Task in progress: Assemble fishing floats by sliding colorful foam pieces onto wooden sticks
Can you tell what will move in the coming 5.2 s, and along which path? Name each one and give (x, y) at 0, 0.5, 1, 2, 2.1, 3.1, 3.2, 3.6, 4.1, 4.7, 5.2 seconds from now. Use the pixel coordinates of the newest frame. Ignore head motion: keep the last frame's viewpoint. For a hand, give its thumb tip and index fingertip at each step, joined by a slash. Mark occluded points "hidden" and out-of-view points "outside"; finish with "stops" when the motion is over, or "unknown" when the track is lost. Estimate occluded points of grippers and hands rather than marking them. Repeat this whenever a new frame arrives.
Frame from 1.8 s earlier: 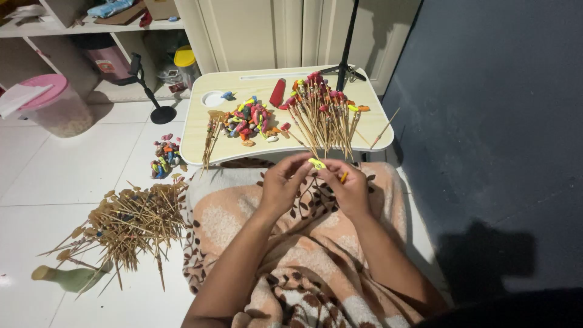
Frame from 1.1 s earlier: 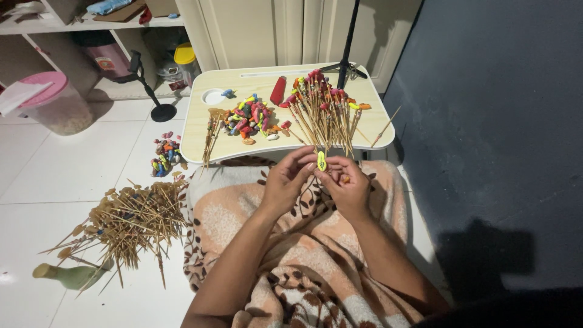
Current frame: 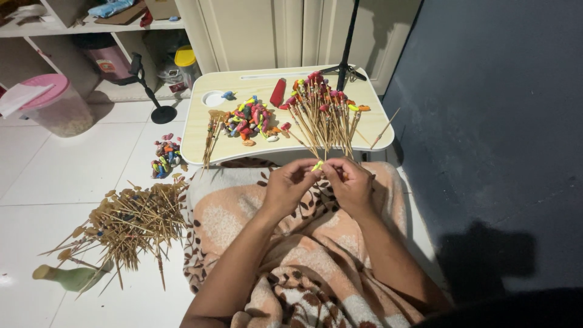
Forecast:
right hand: (323, 166)/(323, 165) (327, 167)/(327, 169) (325, 173)/(323, 173) (324, 174)/(323, 169) (324, 176)/(322, 172) (328, 179)/(326, 174) (327, 172)/(327, 167) (326, 169)/(327, 162) (326, 168)/(327, 150) stops

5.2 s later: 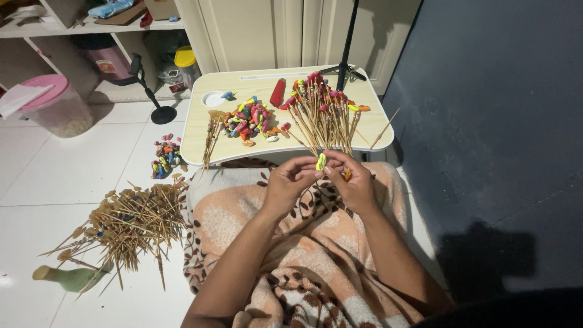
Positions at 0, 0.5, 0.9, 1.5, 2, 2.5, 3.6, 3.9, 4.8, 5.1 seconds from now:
neon yellow foam piece: (321, 162) (316, 164) (277, 134) hidden hidden hidden hidden hidden hidden hidden
pink-red foam piece: (286, 126) (286, 126) (286, 126) (286, 126) (286, 126) (292, 119) (288, 137) (305, 140) (308, 156) (302, 150)
wooden stick with blue head: (303, 142) (303, 142) (303, 142) (303, 142) (302, 143) (306, 139) (311, 158) (323, 183) (351, 211) (349, 212)
thin orange tool: (347, 173) (343, 174) (349, 168) (343, 145) (311, 153) hidden (333, 156) (336, 156) (371, 199) (368, 201)
left hand: (321, 176)/(314, 158) (318, 173)/(311, 158) (278, 143)/(275, 131) (243, 121)/(235, 114) (250, 125)/(234, 111) (249, 126)/(235, 113) (289, 122)/(300, 118) (307, 142)/(320, 139) (344, 191)/(357, 180) (346, 193)/(359, 182)
right hand: (326, 168)/(326, 152) (320, 172)/(322, 156) (330, 166)/(331, 150) (332, 146)/(330, 135) (309, 156)/(312, 149) (312, 150)/(317, 151) (319, 153)/(314, 154) (339, 152)/(327, 134) (364, 206)/(378, 193) (365, 206)/(362, 195)

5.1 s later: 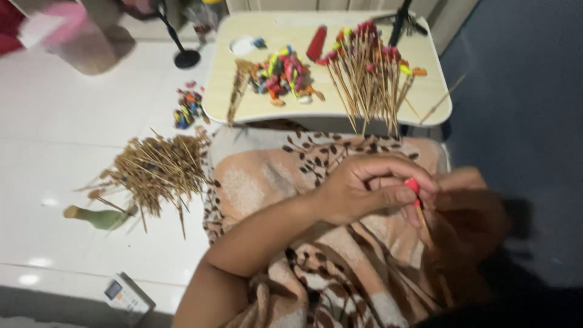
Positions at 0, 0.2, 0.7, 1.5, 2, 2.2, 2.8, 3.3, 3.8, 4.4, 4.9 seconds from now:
pink-red foam piece: (412, 186) (413, 189) (414, 188) (416, 190) (419, 192) (418, 200) (377, 139) (380, 142) (371, 141) (364, 140) (364, 141)
wooden stick with blue head: (431, 246) (434, 253) (437, 253) (440, 256) (442, 259) (438, 258) (466, 139) (456, 112) (440, 110) (439, 135) (436, 153)
thin orange tool: (433, 208) (434, 213) (434, 213) (436, 215) (434, 221) (433, 223) (410, 144) (389, 144) (399, 160) (374, 143) (373, 147)
left hand: (408, 198)/(429, 187) (408, 203)/(428, 189) (412, 203)/(430, 191) (412, 206)/(431, 195) (414, 207)/(432, 198) (412, 215)/(431, 204) (384, 149)/(388, 128) (379, 154)/(380, 129) (369, 152)/(372, 131) stops
right hand: (428, 215)/(433, 205) (426, 215)/(439, 206) (425, 220)/(436, 208) (432, 227)/(433, 209) (435, 227)/(438, 207) (431, 233)/(433, 218) (411, 150)/(413, 138) (386, 146)/(392, 139) (383, 150)/(385, 144) (386, 150)/(380, 144) (380, 152)/(375, 150)

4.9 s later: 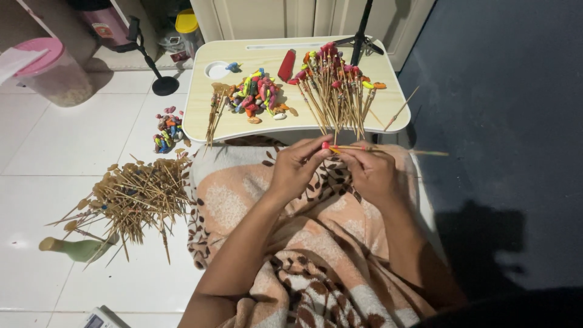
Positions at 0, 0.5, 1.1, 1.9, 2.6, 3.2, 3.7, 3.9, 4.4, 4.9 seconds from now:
pink-red foam piece: (326, 145) (330, 150) (325, 141) (330, 154) (327, 153) (331, 150) (336, 153) (335, 160) (331, 154) (328, 152)
wooden stick with blue head: (385, 150) (385, 166) (328, 165) (353, 196) (377, 181) (386, 166) (368, 194) (353, 196) (315, 191) (361, 174)
left hand: (330, 154)/(331, 136) (330, 160)/(337, 144) (331, 150)/(332, 132) (329, 162)/(336, 150) (330, 159)/(333, 152) (332, 157)/(331, 143) (338, 164)/(341, 145) (341, 166)/(342, 144) (330, 157)/(330, 148) (333, 160)/(322, 148)
right hand: (343, 155)/(338, 153) (342, 156)/(339, 157) (339, 151)/(336, 152) (345, 163)/(338, 165) (340, 161)/(335, 161) (341, 159)/(343, 149) (341, 155)/(343, 147) (340, 155)/(342, 151) (342, 147)/(335, 147) (328, 159)/(324, 140)

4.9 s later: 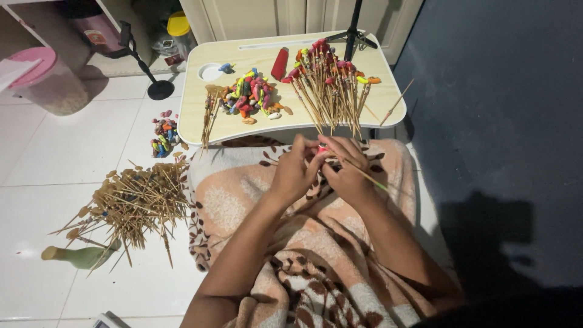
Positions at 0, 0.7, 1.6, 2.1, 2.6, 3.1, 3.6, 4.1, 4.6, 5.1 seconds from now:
pink-red foam piece: (322, 149) (330, 158) (325, 155) (332, 161) (335, 160) (333, 166) (330, 165) (347, 147) (350, 128) (336, 149)
wooden stick with blue head: (357, 170) (321, 140) (324, 153) (326, 161) (328, 161) (325, 167) (321, 164) (331, 159) (310, 118) hidden
thin orange tool: hidden hidden (341, 158) (350, 155) (356, 155) (357, 159) (349, 159) (356, 152) (368, 136) (349, 149)
left hand: (328, 157)/(317, 146) (325, 156)/(326, 149) (318, 149)/(315, 157) (326, 161)/(323, 131) (333, 167)/(326, 141) (337, 176)/(335, 159) (331, 175)/(329, 158) (321, 162)/(325, 142) (274, 131)/(278, 116) (211, 109)/(208, 105)
right hand: (323, 157)/(317, 137) (321, 157)/(329, 162) (322, 161)/(337, 118) (338, 157)/(321, 149) (340, 157)/(328, 150) (338, 162)/(337, 161) (332, 163)/(324, 157) (351, 147)/(343, 141) (354, 131)/(356, 129) (339, 148)/(336, 146)

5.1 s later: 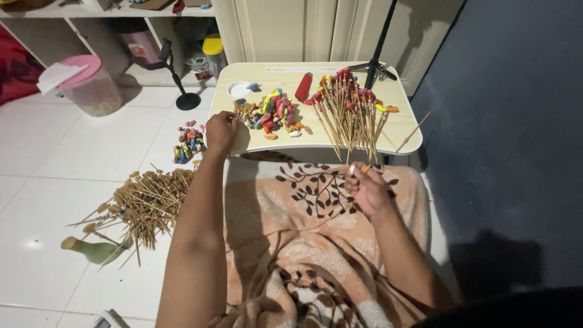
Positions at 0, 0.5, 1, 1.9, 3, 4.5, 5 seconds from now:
pink-red foam piece: (353, 169) (315, 180) stops
thin orange tool: (365, 170) hidden hidden hidden hidden (338, 188) (337, 187)
wooden stick with tan head: (233, 123) (306, 187) (310, 190) stops
left hand: (236, 121)/(234, 118) (310, 181)/(312, 179) (319, 190)/(315, 182) (316, 184)/(317, 179) (314, 186)/(315, 182) (315, 188)/(315, 179) (317, 190)/(316, 183)
right hand: (356, 168)/(353, 166) (316, 181)/(317, 179) (321, 186)/(320, 182) (325, 185)/(322, 185) (314, 188)/(316, 180) (322, 186)/(322, 182) (322, 184)/(320, 183)

